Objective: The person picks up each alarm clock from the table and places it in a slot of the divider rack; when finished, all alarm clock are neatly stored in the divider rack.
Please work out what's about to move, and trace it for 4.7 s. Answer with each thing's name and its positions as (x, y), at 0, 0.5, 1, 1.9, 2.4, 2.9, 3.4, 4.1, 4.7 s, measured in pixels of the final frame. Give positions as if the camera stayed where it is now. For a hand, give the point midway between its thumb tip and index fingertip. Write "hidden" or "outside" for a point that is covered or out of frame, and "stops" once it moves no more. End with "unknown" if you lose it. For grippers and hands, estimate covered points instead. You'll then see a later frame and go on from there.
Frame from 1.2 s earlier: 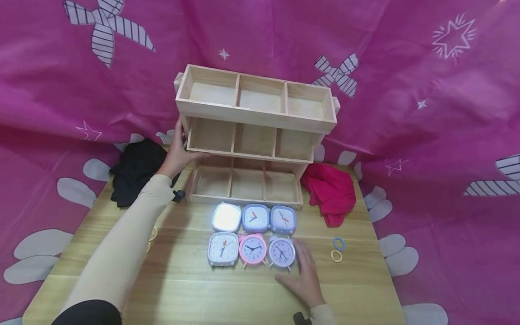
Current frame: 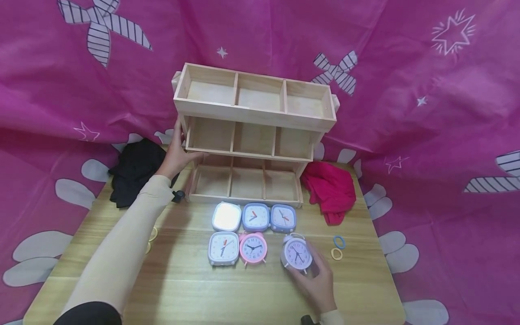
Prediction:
round lavender twin-bell alarm clock: (297, 254) (292, 205) (280, 185) (276, 188) stops
right hand: (292, 256) (285, 212) (273, 190) (269, 192) (264, 214) (249, 256) stops

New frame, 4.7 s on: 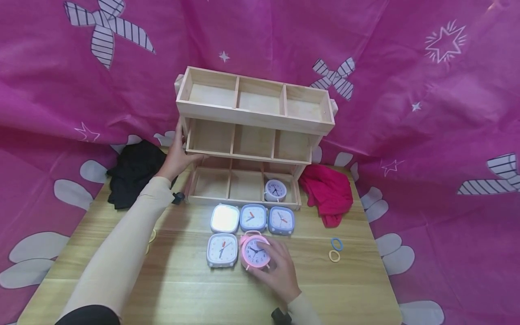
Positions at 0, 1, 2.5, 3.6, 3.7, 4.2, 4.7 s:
round pink twin-bell alarm clock: (256, 252) (246, 182) (246, 189) stops
white square alarm clock: (222, 250) (222, 250) (222, 250) (220, 252) (220, 253) (216, 258) (210, 204)
right hand: (246, 257) (237, 185) (230, 223) (212, 257) (212, 259) (208, 265) (204, 215)

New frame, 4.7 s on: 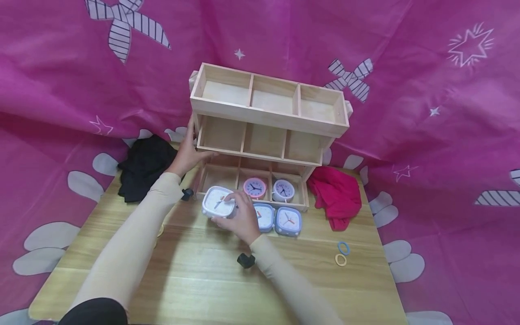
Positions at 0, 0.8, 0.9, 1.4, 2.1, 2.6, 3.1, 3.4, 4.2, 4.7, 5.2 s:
white square alarm clock: (219, 202) (216, 182) (216, 182) (217, 181) stops
blue square alarm clock: (288, 221) (288, 221) (288, 221) (288, 221) (288, 221) (289, 221) (290, 221) (289, 224) (296, 227) (307, 158) (303, 143)
right hand: (213, 213) (209, 186) (208, 186) (210, 190) (254, 204) (282, 222) (282, 223) (280, 226) (287, 231) (299, 165) (294, 148)

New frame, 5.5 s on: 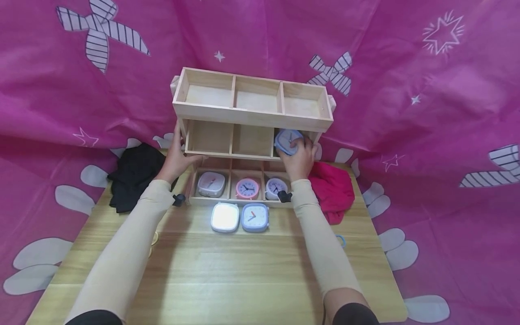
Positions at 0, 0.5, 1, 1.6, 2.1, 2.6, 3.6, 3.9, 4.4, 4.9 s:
blue square alarm clock: (255, 217) (255, 217) (255, 217) (255, 217) (254, 217) (254, 223) (256, 160) (253, 144) (250, 138) (250, 140)
right hand: (280, 148) (284, 149) (278, 176) (259, 216) (250, 218) (250, 223) (255, 163) (250, 145) (247, 138) (243, 144)

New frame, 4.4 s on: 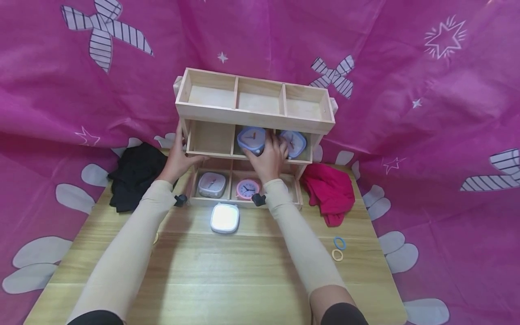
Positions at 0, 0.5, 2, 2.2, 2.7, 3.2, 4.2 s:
white square alarm clock: (225, 218) (225, 218) (224, 218) (224, 218) (220, 221) (210, 228) (208, 136)
right hand: (249, 139) (244, 145) (221, 221) (219, 219) (216, 223) (206, 228) (203, 136)

